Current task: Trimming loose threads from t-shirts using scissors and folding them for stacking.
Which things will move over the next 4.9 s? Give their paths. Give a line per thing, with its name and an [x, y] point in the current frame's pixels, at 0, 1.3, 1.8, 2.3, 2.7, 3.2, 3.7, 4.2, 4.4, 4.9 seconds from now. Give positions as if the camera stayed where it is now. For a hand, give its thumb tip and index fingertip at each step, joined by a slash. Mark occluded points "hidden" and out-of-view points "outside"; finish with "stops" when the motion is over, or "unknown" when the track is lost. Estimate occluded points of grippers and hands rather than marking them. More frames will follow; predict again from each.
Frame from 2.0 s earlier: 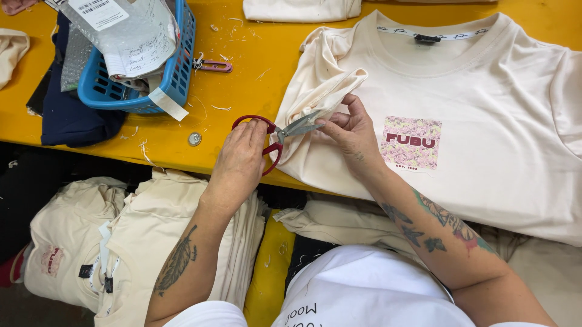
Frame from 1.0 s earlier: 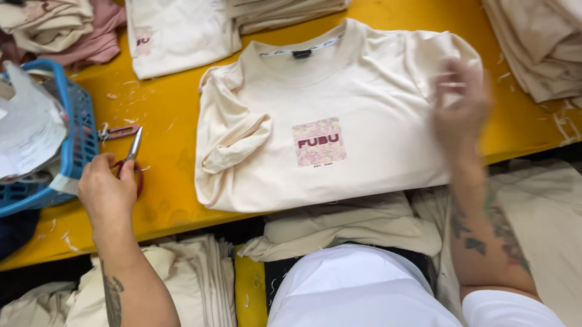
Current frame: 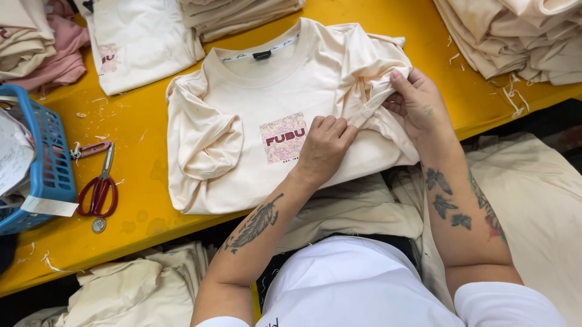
cream FUBU t-shirt: [291, 118] [163, 297] outside outside outside outside outside outside outside [114, 321]
left hand: [352, 128]/[347, 137] outside unknown

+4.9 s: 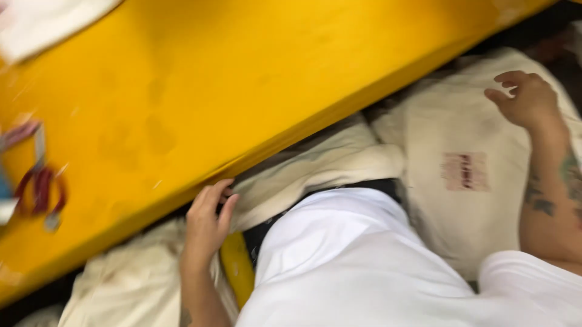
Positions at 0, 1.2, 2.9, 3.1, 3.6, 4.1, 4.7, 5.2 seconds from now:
cream FUBU t-shirt: [468, 163] [381, 127] [246, 36] [242, 37] [220, 23] outside outside [173, 15]
left hand: [235, 198]/[232, 183] [305, 102]/[304, 98] [115, 119]/[118, 119] [107, 123]/[107, 120] [49, 110]/[29, 106] [37, 110]/[19, 102] [9, 125]/[6, 109] outside
right hand: [477, 93]/[483, 84] [397, 189]/[382, 138] [385, 15]/[388, 16] [364, 26]/[374, 8] outside outside outside unknown

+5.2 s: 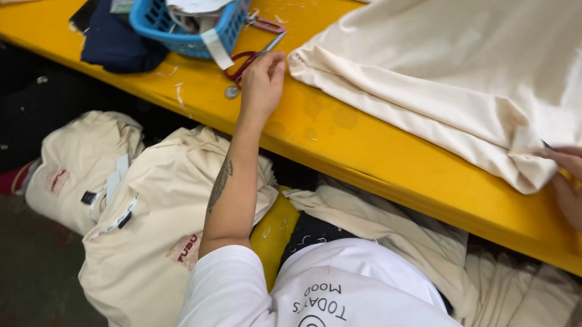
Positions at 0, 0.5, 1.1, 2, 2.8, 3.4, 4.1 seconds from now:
cream FUBU t-shirt: [440, 61] [418, 72] [418, 72] [418, 72] [418, 72] [441, 83] [446, 90]
red-handled scissors: [255, 57] [254, 61] [273, 70] stops
pink thread snips: [266, 25] [266, 25] [246, 45] [210, 82] [225, 112] [313, 122] [312, 70]
left hand: [275, 61]/[278, 51] [247, 76]/[242, 65] [282, 22]/[283, 13] [206, 89]/[210, 77] [234, 117]/[239, 109] [314, 124]/[335, 93] [319, 76]/[323, 55]

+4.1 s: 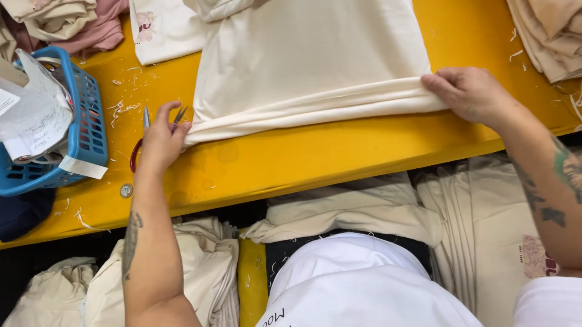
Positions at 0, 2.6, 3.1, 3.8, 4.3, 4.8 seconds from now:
cream FUBU t-shirt: [309, 64] [334, 66] [343, 95] [326, 95] [321, 101] [320, 104]
pink thread snips: [176, 120] [117, 138] [188, 160] [183, 160] [185, 161] [191, 162]
left hand: [185, 122]/[177, 102] [151, 141]/[126, 115] [206, 163]/[194, 136] [196, 167]/[180, 139] [200, 166]/[179, 139] [193, 169]/[182, 140]

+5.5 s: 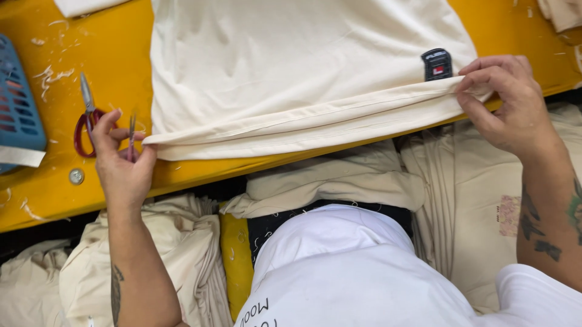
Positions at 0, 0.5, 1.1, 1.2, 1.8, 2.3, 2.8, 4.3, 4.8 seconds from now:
cream FUBU t-shirt: [305, 68] [305, 70] [291, 68] [295, 67] [292, 55] [296, 44] [304, 36] [273, 79] [269, 72]
pink thread snips: [131, 141] [132, 139] [128, 149] [130, 146] [112, 122] [434, 73] [442, 63] [199, 122] [131, 119]
left hand: [152, 139]/[119, 115] [152, 140]/[121, 115] [148, 145]/[117, 123] [149, 145]/[118, 122] [136, 127]/[93, 99] [451, 94]/[451, 92] [469, 77]/[470, 70] [205, 144]/[201, 119] [143, 125]/[147, 129]
right hand: [461, 92]/[462, 85] [465, 84]/[464, 71] [466, 103]/[472, 77] [469, 105]/[480, 81] [472, 91]/[470, 85] [471, 78]/[464, 86] [472, 79]/[464, 88] unknown

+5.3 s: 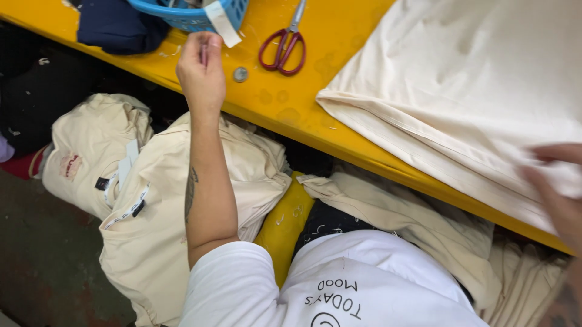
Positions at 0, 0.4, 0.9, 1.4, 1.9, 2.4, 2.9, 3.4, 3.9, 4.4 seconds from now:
cream FUBU t-shirt: [477, 95] [477, 95] [477, 95] [477, 95] [477, 95] [477, 95] [476, 117] [481, 120] [482, 120] [492, 121]
pink thread snips: [204, 55] [196, 50] [216, 56] [226, 54] [227, 75] [257, 74] [324, 105] [330, 103] [332, 69] [333, 62]
left hand: [212, 38]/[218, 43] [197, 60]/[197, 44] [215, 61]/[214, 49] [224, 58]/[227, 53] [242, 85]/[241, 80] [276, 86]/[283, 78] [334, 124]/[335, 117] [333, 111]/[344, 73] [340, 84]/[342, 46] [340, 80]/[344, 43]
right hand: [481, 159]/[490, 144] [240, 52]/[239, 60] [229, 52]/[229, 57] [231, 55]/[230, 61] [246, 88]/[242, 89] [339, 103]/[349, 78] [359, 138]/[353, 134] [366, 117]/[365, 116] [375, 99]/[370, 103] [382, 111]/[380, 103]

